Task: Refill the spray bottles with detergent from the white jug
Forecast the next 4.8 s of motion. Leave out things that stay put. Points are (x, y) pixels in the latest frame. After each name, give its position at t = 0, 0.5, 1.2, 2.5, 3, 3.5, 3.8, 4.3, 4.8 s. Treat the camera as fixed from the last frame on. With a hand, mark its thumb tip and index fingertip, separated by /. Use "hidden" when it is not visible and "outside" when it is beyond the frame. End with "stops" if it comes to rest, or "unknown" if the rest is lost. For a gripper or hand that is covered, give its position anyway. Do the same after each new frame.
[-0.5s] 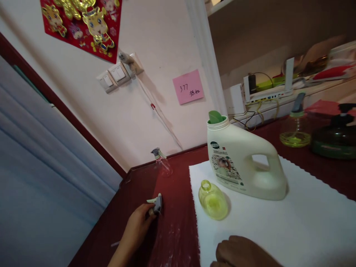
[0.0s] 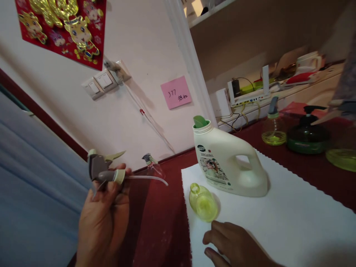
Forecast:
grey trigger spray head with tube: (103, 169) (150, 157) (183, 176) (187, 179) (187, 180) (188, 180) (189, 186) (191, 185) (188, 185)
left hand: (118, 177)/(112, 172) (158, 164)/(153, 158) (190, 185)/(185, 178) (192, 189)/(189, 185) (193, 189)/(190, 186) (192, 187)/(191, 183) (194, 190)/(192, 190) (193, 190)/(195, 183) (202, 194)/(193, 183)
right hand: (211, 246)/(206, 247) (212, 240)/(206, 237) (202, 215)/(197, 183) (203, 217)/(196, 184) (202, 215)/(198, 181) (190, 181)/(179, 182) (187, 187)/(182, 189) (190, 185)/(184, 188) (192, 190)/(182, 188)

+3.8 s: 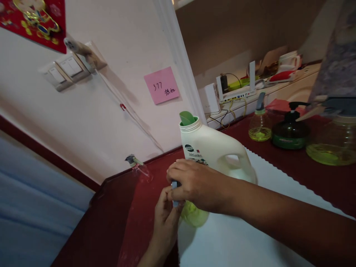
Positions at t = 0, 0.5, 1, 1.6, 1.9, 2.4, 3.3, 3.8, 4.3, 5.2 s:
left hand: (181, 197)/(180, 196) (181, 197)/(183, 188) (190, 201)/(181, 188) (187, 195)/(182, 189) (182, 197)/(185, 193) (187, 198)/(181, 192) (181, 199)/(185, 190) (185, 197)/(183, 187) stops
right hand: (174, 195)/(168, 197) (177, 191)/(171, 196) (179, 197)/(168, 196) (181, 200)/(169, 194) (178, 195)/(170, 193) (179, 199)/(168, 196) (179, 196)/(171, 193) (179, 197)/(171, 192) (178, 195)/(171, 192) (180, 198)/(171, 193)

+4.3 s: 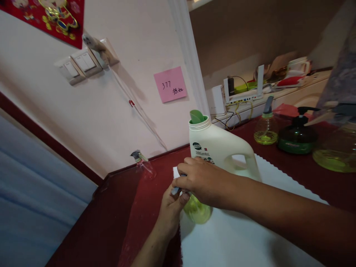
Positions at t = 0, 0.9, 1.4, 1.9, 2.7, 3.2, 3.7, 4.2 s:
left hand: (189, 193)/(189, 184) (192, 194)/(188, 183) (196, 201)/(193, 187) (198, 203)/(194, 188) (197, 191)/(188, 186) (192, 192)/(191, 184) (191, 192)/(191, 186) (195, 190)/(188, 185)

